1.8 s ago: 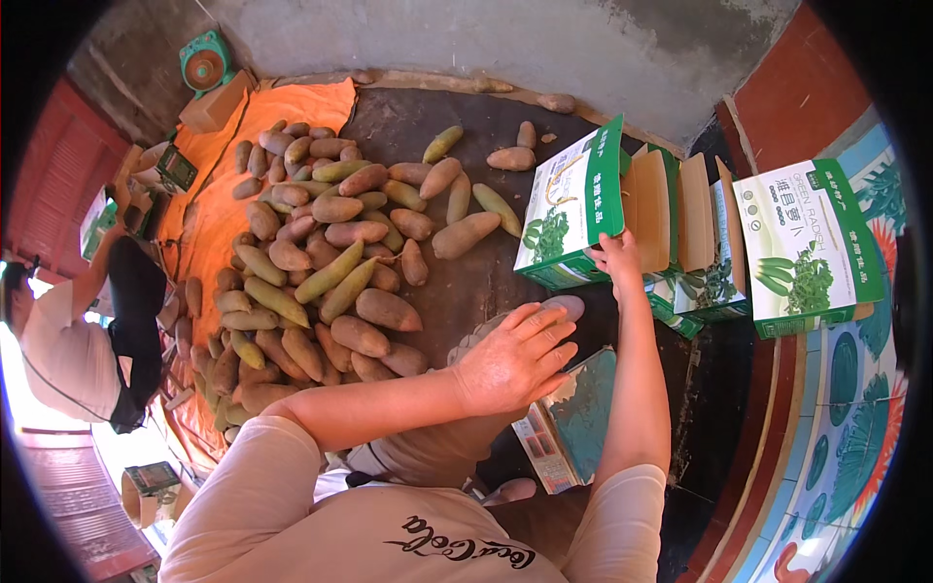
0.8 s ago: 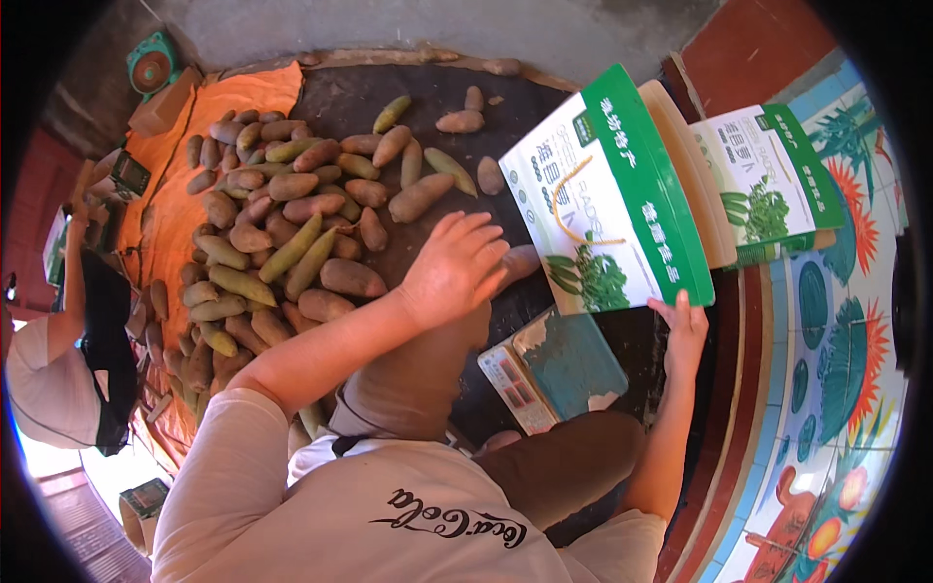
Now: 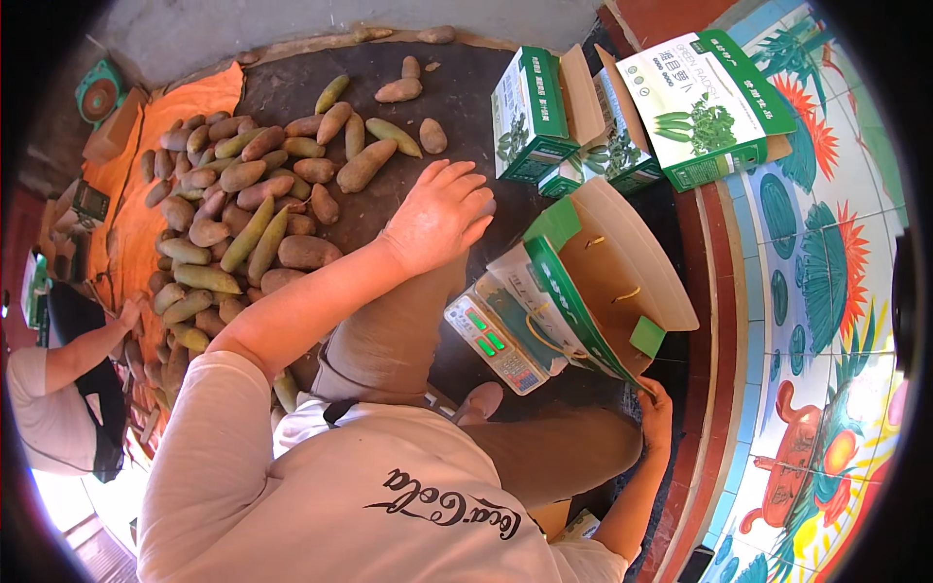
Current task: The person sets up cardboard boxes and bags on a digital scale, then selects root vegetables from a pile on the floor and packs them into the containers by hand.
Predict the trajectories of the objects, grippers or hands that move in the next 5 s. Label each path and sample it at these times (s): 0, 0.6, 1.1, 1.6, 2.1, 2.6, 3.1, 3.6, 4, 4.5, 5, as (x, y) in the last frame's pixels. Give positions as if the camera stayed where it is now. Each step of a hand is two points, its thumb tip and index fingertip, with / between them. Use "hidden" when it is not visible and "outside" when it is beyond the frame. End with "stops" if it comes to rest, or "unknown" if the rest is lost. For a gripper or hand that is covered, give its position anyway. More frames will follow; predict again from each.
plump brown root vegetable: (280, 280) (280, 280) (280, 280) (280, 280) (280, 280) (280, 280) (280, 286) (279, 287) (295, 268) (425, 158) (596, 280)
left hand: (485, 221)/(489, 197) (534, 249)/(535, 222) (540, 243)/(534, 225) (542, 260)/(548, 231) (542, 259)/(552, 230) (327, 266)/(325, 250) (309, 297)/(315, 281) (299, 301)/(307, 283) (295, 265)/(271, 247) (398, 148)/(378, 120) (588, 290)/(588, 238)
right hand: (641, 388)/(639, 378) (594, 323)/(600, 308) (598, 346)/(598, 336) (590, 347)/(596, 320) (651, 328)/(668, 292) (575, 344)/(579, 315) (576, 339)/(578, 320) (572, 339)/(576, 321) (567, 339)/(571, 325) (553, 333)/(559, 328) (552, 331)/(560, 326)

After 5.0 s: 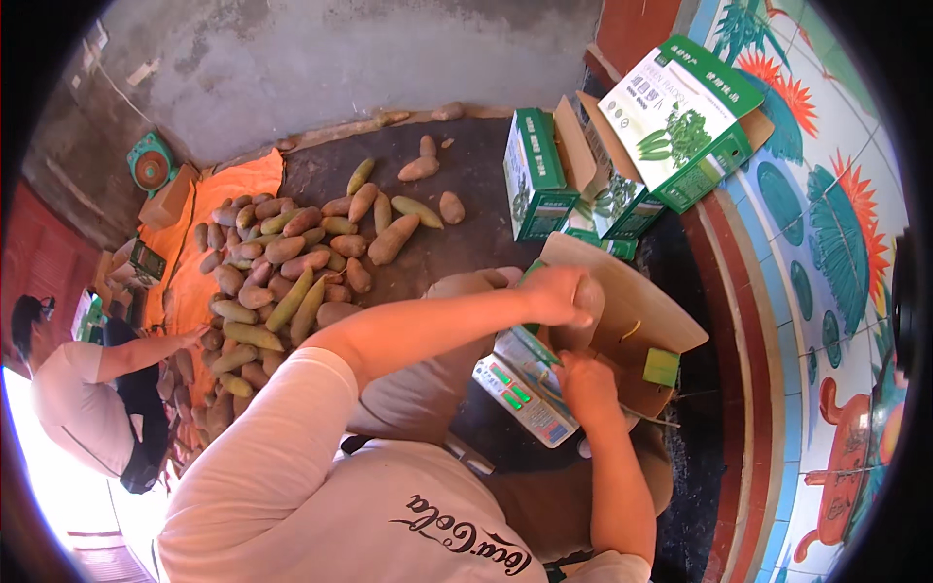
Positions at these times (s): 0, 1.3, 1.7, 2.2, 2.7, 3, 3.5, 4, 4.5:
green and white cardboard radish box: (608, 328) (595, 315) (585, 316) (584, 314) (586, 312) (586, 310) (592, 325) (597, 330) (600, 328)
oblong brown root vegetable: (364, 352) (364, 352) (364, 352) (355, 359) (377, 362) (362, 355) (392, 251) (556, 287) (583, 332)
left hand: (588, 325)/(585, 277) (339, 354)/(325, 314) (295, 259)/(274, 223) (384, 381)/(396, 357) (385, 379)/(393, 366) (376, 376)/(384, 353) (384, 262)/(361, 238) (558, 301)/(550, 252) (588, 340)/(586, 307)
right hand: (559, 371)/(567, 366) (573, 366)/(580, 364) (582, 360)/(587, 359) (582, 363)/(585, 360) (580, 367)/(583, 364) (575, 370)/(577, 363) (556, 373)/(561, 372) (555, 370)/(561, 364) (560, 368)/(565, 360)

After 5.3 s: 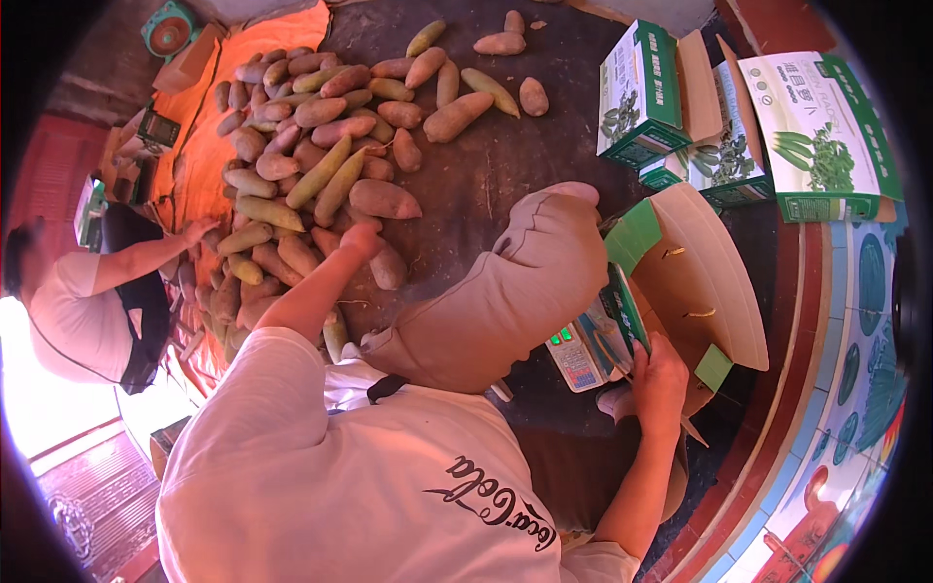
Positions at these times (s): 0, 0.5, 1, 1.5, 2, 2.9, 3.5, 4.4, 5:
reddish-brown root vegetable: (386, 265) (380, 256) (384, 264) (444, 203) (651, 201) hidden hidden hidden hidden
left hand: (380, 244)/(380, 233) (398, 292)/(412, 282) (410, 285)/(421, 266) (457, 218)/(432, 182) (665, 223)/(643, 153) (653, 217)/(662, 204) (373, 264)/(369, 257) (341, 304)/(346, 281) (333, 276)/(324, 286)
right hand: (642, 348)/(650, 346) (648, 353)/(653, 354) (649, 352)/(653, 351) (636, 349)/(642, 345) (627, 341)/(637, 337) (640, 339)/(645, 333) (644, 347)/(652, 344) (643, 337)/(649, 339) (629, 353)/(631, 340)

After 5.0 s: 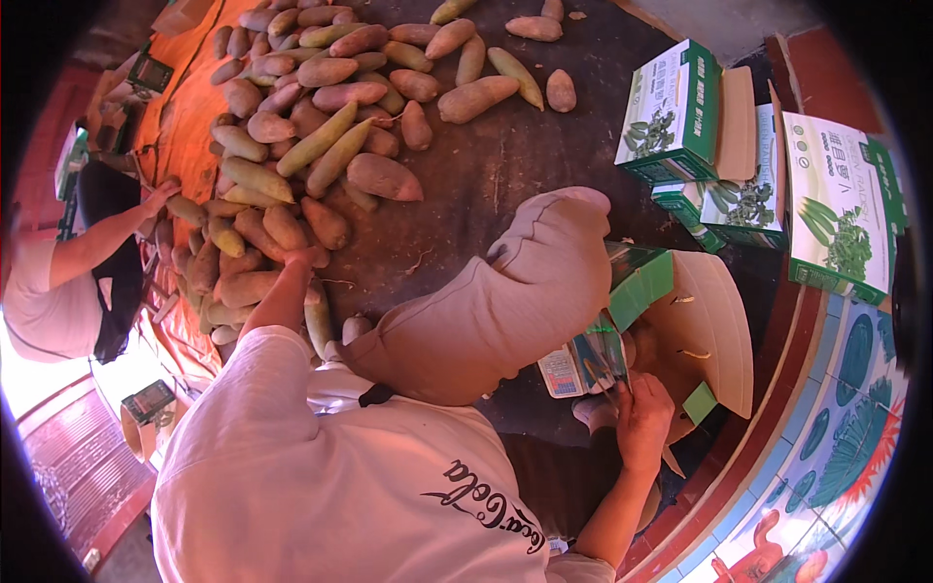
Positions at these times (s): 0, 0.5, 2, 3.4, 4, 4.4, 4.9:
tapered tan root vegetable: (286, 229) (295, 229) (670, 232) hidden (620, 357) stops
long green radish: (338, 156) (338, 156) (338, 156) (338, 156) (352, 140) (350, 140) (359, 140)
left hand: (319, 247)/(309, 256) (319, 230)/(317, 238) (657, 258)/(637, 238) (332, 286)/(339, 276) (366, 172)/(364, 137) (369, 156)/(362, 119) (371, 152)/(356, 157)
right hand: (625, 388)/(629, 376) (624, 394)/(629, 378) (603, 378)/(606, 371) (632, 377)/(634, 373) (629, 386)/(634, 373) (624, 396)/(633, 371) (617, 393)/(627, 377)

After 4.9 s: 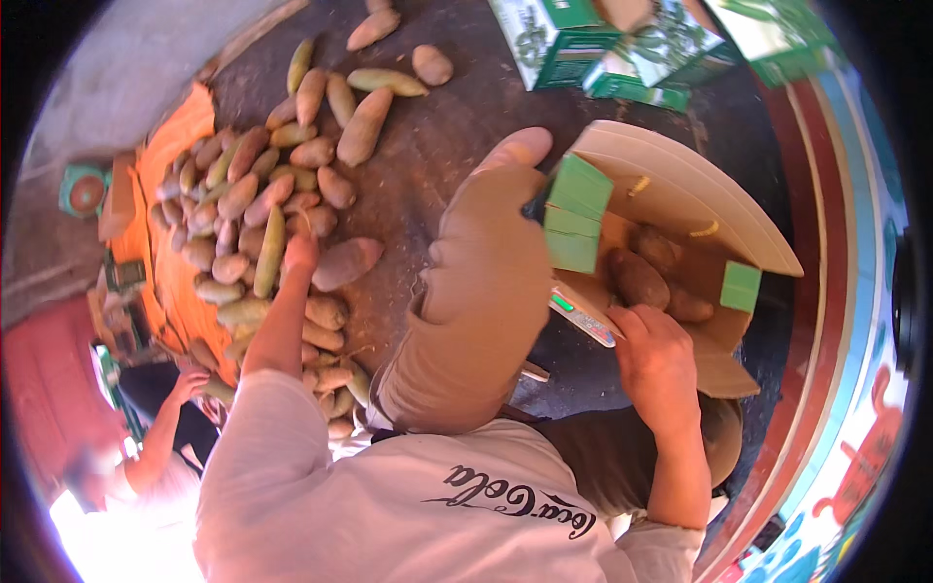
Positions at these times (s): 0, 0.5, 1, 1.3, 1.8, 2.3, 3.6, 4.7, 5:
green and white cardboard radish box: (663, 255) (672, 273) (679, 269) stops
long green radish: (305, 229) (303, 199) (613, 203) (663, 240) (653, 258) stops
large pink-tipped root vegetable: (347, 264) hidden hidden hidden hidden hidden (419, 296) (661, 228) (622, 243)
left hand: (319, 232)/(313, 242) (261, 189)/(287, 182) (560, 100)/(571, 157) (668, 179)/(671, 213) (421, 140)/(437, 126) (398, 290)/(396, 277) (424, 319)/(407, 294) (664, 267)/(655, 171) (621, 229)/(631, 183)
right hand: (625, 343)/(625, 323) (603, 342)/(603, 333) (597, 327)/(593, 314) (597, 329)/(593, 315) (612, 329)/(612, 321) (619, 331)/(620, 320) (625, 337)/(625, 320) (583, 330)/(585, 314) (584, 327)/(585, 314)

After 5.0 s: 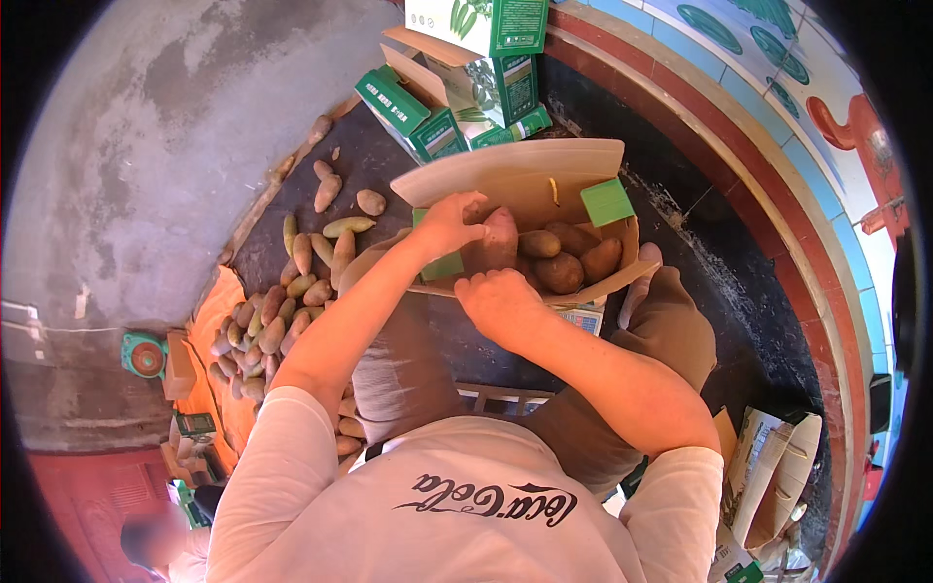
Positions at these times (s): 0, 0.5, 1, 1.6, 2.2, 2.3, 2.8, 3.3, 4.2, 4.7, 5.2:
green and white cardboard radish box: (528, 223) (522, 227) (511, 224) (519, 236) (514, 229) (513, 229) (512, 225) (514, 225) (504, 230) (506, 229) (493, 234)
left hand: (486, 233)/(482, 201) (388, 219)/(379, 201) (367, 214)/(363, 204) (356, 203)/(361, 195) (351, 200)/(361, 194) (351, 201)/(361, 195) (349, 202)/(361, 196) (340, 201)/(351, 194) (376, 374)/(373, 375) (391, 416)/(388, 410) (385, 395)/(369, 386)
right hand: (485, 310)/(479, 299) (502, 299)/(495, 291) (497, 299)/(514, 281) (503, 295)/(513, 276) (497, 298)/(508, 281) (496, 297)/(507, 281) (497, 297)/(503, 281) (502, 296)/(507, 279) (503, 298)/(509, 283) (509, 297)/(511, 281) (515, 308)/(508, 284)

